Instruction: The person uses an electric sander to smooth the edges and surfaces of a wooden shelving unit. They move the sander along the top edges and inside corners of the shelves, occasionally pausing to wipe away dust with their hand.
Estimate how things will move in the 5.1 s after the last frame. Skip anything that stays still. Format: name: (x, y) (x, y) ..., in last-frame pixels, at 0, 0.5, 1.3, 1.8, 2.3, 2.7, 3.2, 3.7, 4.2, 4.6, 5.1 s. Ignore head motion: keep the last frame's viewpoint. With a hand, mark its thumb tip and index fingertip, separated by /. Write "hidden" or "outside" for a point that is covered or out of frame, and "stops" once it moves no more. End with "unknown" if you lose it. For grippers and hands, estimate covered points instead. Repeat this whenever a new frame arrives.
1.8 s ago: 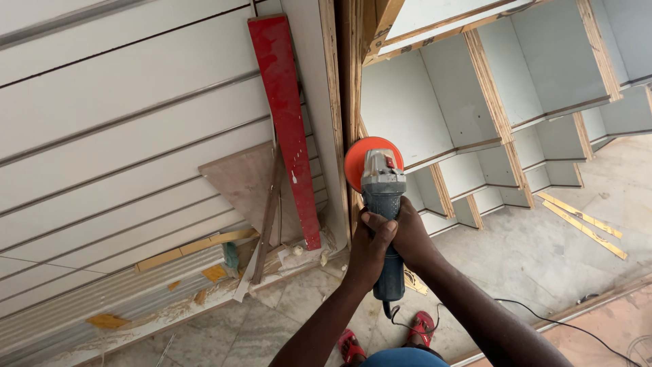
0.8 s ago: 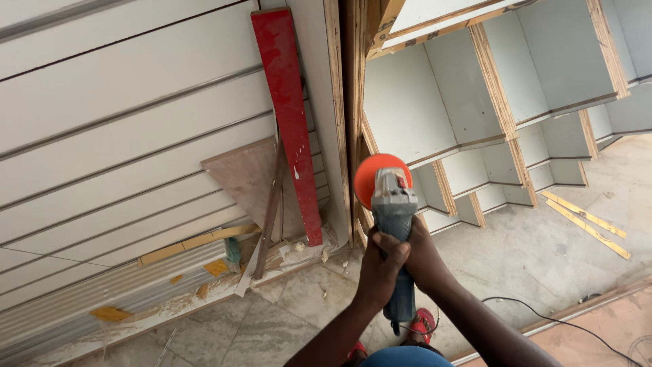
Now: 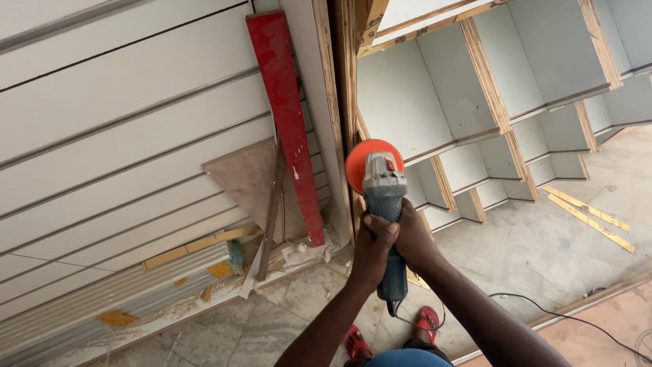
electric sander with orange disc: (384, 204) (390, 219) (382, 195) (395, 236) (404, 244) (399, 237) (447, 252) (496, 242) (466, 230) (531, 223) outside
left hand: (393, 227)/(389, 215) (400, 242)/(391, 221) (392, 217)/(384, 201) (406, 266)/(396, 243) (415, 277)/(403, 248) (409, 269)/(396, 245) (455, 285)/(441, 257) (496, 279)/(483, 253) (464, 268)/(453, 262) (631, 305)/(607, 284) outside/(645, 254)
right hand: (369, 220)/(382, 208) (375, 232)/(387, 218) (367, 210)/(378, 198) (381, 254)/(393, 236) (388, 264)/(404, 253) (384, 257)/(397, 239) (427, 264)/(441, 250) (472, 255)/(484, 242) (457, 250)/(469, 232) (484, 252)/(497, 227) (624, 271)/(634, 264)

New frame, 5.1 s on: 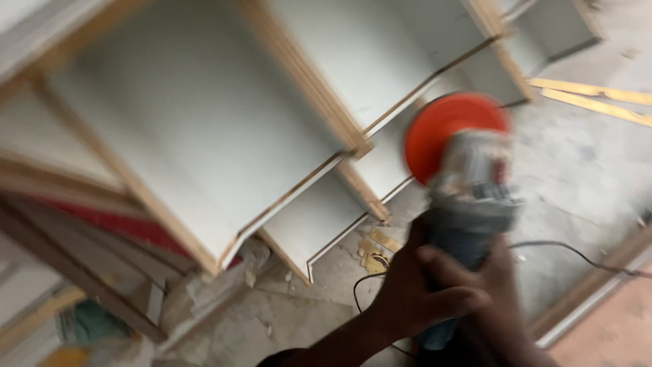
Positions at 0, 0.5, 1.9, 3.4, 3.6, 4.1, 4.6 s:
electric sander with orange disc: (467, 224) (334, 239) (235, 181) (181, 173) (203, 189) (257, 225) (203, 193)
left hand: (479, 298)/(444, 213) (346, 327)/(325, 231) (263, 265)/(220, 171) (183, 212)/(176, 149) (212, 232)/(194, 168) (271, 282)/(242, 211) (226, 241)/(195, 175)
right hand: (430, 252)/(454, 223) (319, 265)/(332, 230) (237, 186)/(257, 155) (157, 188)/(194, 160) (185, 201)/(218, 170) (248, 234)/(267, 199) (190, 208)/(217, 171)

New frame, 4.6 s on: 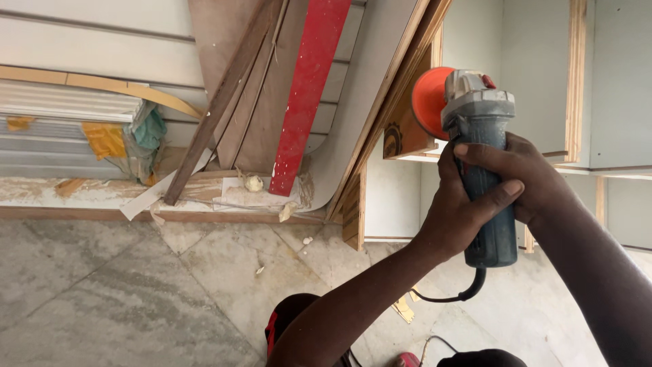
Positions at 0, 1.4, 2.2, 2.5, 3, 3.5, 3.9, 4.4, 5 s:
electric sander with orange disc: (479, 151) (483, 198) (479, 187) (482, 174) (479, 182) (480, 184) (479, 171) (479, 141) (399, 241)
left hand: (520, 186)/(467, 138) (522, 248)/(472, 180) (522, 243)/(464, 173) (524, 227)/(466, 161) (526, 238)/(467, 172) (526, 241)/(469, 176) (522, 219)/(465, 162) (520, 184)/(469, 130) (362, 293)/(378, 229)
right hand: (468, 149)/(463, 151) (473, 204)/(469, 193) (461, 196)/(465, 180) (466, 183)/(471, 172) (464, 196)/(468, 177) (463, 199)/(472, 182) (464, 181)/(467, 169) (466, 145)/(466, 139) (373, 252)/(379, 236)

